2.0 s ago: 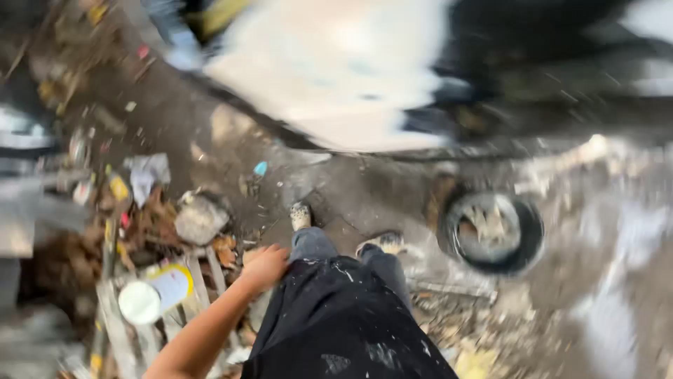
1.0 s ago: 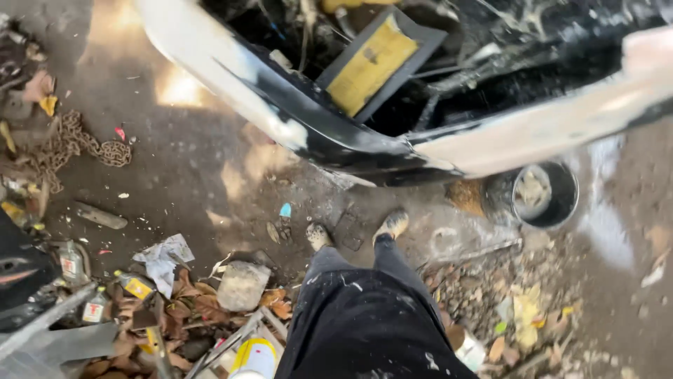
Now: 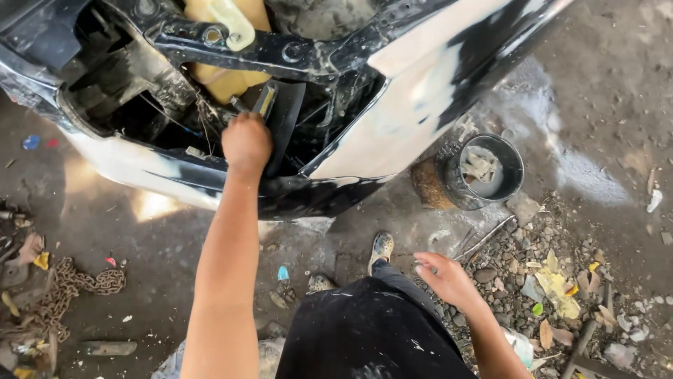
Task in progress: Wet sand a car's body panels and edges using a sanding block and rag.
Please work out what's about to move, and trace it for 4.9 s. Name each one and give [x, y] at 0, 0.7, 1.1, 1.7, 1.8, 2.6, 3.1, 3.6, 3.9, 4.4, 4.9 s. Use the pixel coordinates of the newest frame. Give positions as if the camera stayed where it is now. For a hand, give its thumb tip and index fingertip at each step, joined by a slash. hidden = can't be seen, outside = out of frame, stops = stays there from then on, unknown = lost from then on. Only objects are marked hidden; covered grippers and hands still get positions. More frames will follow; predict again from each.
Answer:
yellow-backed sandpaper: [265, 103] [274, 85] [295, 142] [407, 219] [418, 221] [513, 242] [459, 239] [428, 209] [429, 210] [432, 211] [441, 214]
left hand: [260, 125]/[257, 125] [237, 107]/[233, 100] [251, 157]/[258, 156] [399, 238]/[416, 205] [419, 231]/[434, 200] [537, 224]/[532, 197] [471, 231]/[466, 233] [440, 205]/[429, 211] [440, 198]/[429, 205] [427, 210]/[421, 199] [457, 202]/[441, 195]
right hand: [418, 269]/[417, 255] [368, 251]/[362, 235] [325, 201]/[326, 169] [426, 246]/[437, 212] [442, 243]/[453, 210] [556, 237]/[548, 225] [484, 231]/[476, 230] [450, 205]/[450, 211] [450, 212]/[451, 215] [460, 194]/[459, 192] [457, 215]/[450, 217]

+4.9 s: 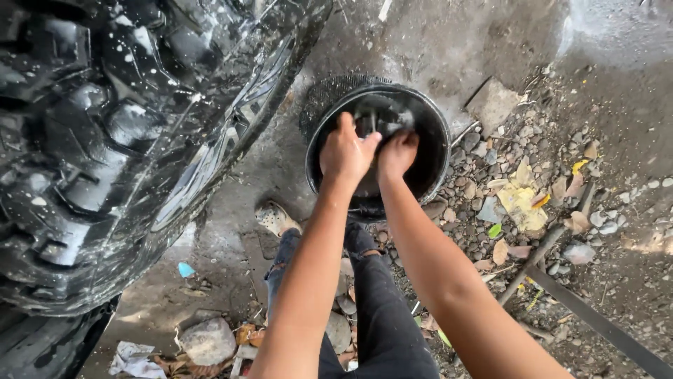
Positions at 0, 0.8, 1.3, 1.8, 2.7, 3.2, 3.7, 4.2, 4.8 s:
yellow-backed sandpaper: [381, 124] [404, 147] [420, 155] hidden hidden hidden hidden hidden hidden
grey rag: hidden [357, 134] [413, 132] [421, 97] [468, 98] hidden hidden hidden hidden
left hand: [375, 137]/[352, 124] [374, 149]/[364, 145] [421, 125]/[409, 104] [429, 113]/[404, 78] [470, 157]/[474, 36] unknown
right hand: [403, 124]/[397, 124] [414, 142]/[416, 142] [425, 134]/[420, 109] [434, 81]/[404, 83] [437, 69]/[408, 56] unknown

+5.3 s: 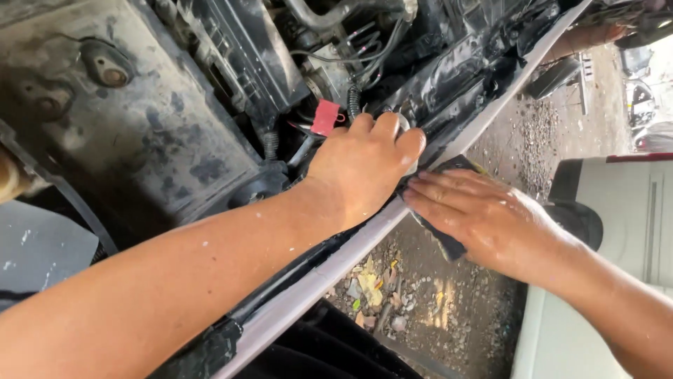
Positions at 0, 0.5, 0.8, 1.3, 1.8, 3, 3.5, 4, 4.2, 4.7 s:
yellow-backed sandpaper: [447, 211] [469, 175] [478, 175] [489, 159] [441, 231] [435, 243] [482, 163] [459, 217] [481, 160] [511, 140]
left hand: [385, 174]/[404, 143] [384, 184]/[404, 149] [386, 189]/[407, 154] [389, 188]/[407, 154] [387, 177]/[405, 150] [392, 180]/[406, 149] [391, 179]/[406, 146] [394, 172]/[409, 139] stops
right hand: [470, 197]/[418, 181] [484, 172]/[447, 165] [487, 173]/[450, 168] [488, 167]/[459, 150] [442, 228]/[409, 212] [441, 225]/[405, 219] [478, 180]/[441, 171] [472, 181]/[433, 179] [488, 159]/[477, 148] [527, 129]/[500, 124]

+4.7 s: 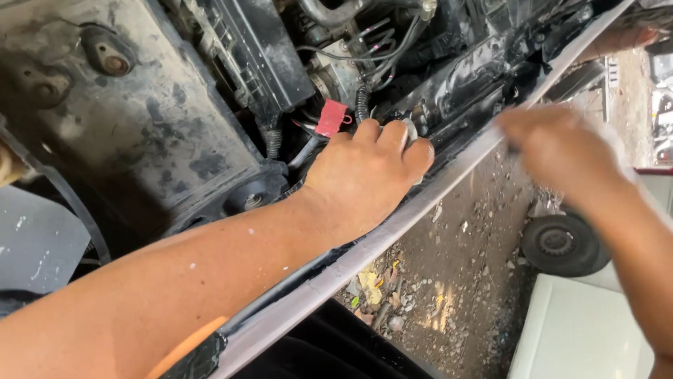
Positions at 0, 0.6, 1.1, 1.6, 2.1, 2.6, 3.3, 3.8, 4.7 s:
yellow-backed sandpaper: [513, 145] [515, 178] [479, 181] [495, 153] [432, 249] [482, 177] [458, 182] [447, 219] [422, 250]
grey rag: [411, 137] [414, 134] [414, 136] [417, 128] [414, 134] [422, 130] [416, 123] [415, 120] [420, 117]
left hand: [395, 180]/[414, 148] [398, 183]/[417, 148] [399, 182]/[414, 148] [397, 177]/[416, 142] [399, 166]/[411, 140] [402, 158]/[416, 132] [400, 152]/[416, 126] [406, 151]/[420, 129] [405, 147]/[422, 121]
right hand: [531, 135]/[504, 128] [534, 155]/[494, 147] [505, 173]/[485, 156] [483, 186]/[452, 158] [466, 213]/[417, 200] [491, 183]/[441, 172] [462, 184]/[429, 177] [450, 211]/[408, 196] [443, 213]/[405, 198]

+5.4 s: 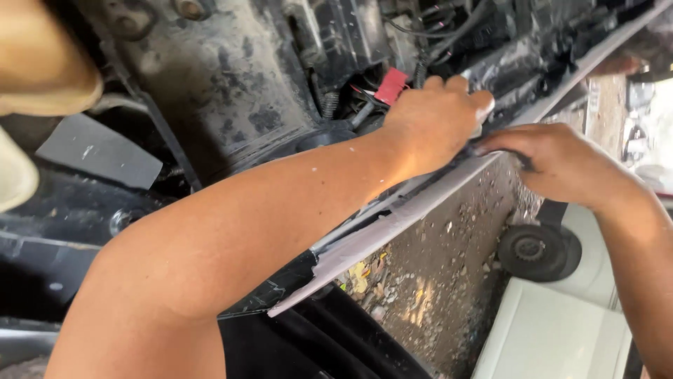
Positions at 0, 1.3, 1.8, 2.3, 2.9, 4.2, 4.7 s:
yellow-backed sandpaper: [517, 158] [511, 193] [422, 270] [467, 236] [393, 260] [494, 205] [386, 258]
grey rag: [480, 114] [476, 122] [477, 120] [474, 123] [478, 108] [244, 176] [230, 183]
left hand: [447, 130]/[475, 100] [449, 130]/[469, 103] [456, 124]/[478, 97] [450, 125]/[479, 95] [458, 118]/[482, 94] [276, 210]/[255, 146] [251, 184]/[233, 157]
right hand: [502, 180]/[456, 165] [488, 207]/[441, 186] [437, 224]/[393, 218] [465, 218]/[424, 202] [415, 247]/[368, 246] [494, 218]/[447, 171] [422, 262]/[369, 229]

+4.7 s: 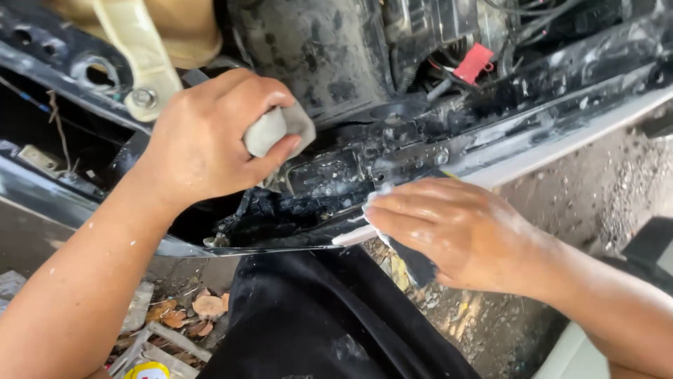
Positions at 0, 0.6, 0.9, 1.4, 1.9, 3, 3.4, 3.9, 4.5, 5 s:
yellow-backed sandpaper: [412, 240] [456, 246] [430, 257] [358, 265] [397, 274] [443, 248] [408, 269] [475, 267] [617, 245] [654, 193]
grey rag: [279, 132] [286, 132] [282, 134] [277, 131] [277, 130] [279, 132] [270, 134] [290, 155] [514, 116] [500, 56]
left hand: [295, 137]/[285, 107] [297, 138]/[283, 101] [295, 140]/[279, 106] [288, 137]/[271, 105] [284, 133]/[268, 102] [285, 136]/[273, 97] [288, 139]/[279, 104] [290, 170]/[292, 132] [532, 131]/[561, 87] [491, 71]/[520, 9]
right hand: [449, 252]/[397, 205] [457, 253]/[404, 214] [436, 267]/[371, 226] [355, 283]/[319, 261] [410, 280]/[336, 223] [461, 233]/[412, 199] [440, 258]/[394, 219] [447, 256]/[451, 251] [625, 258]/[628, 211] outside/[661, 165]

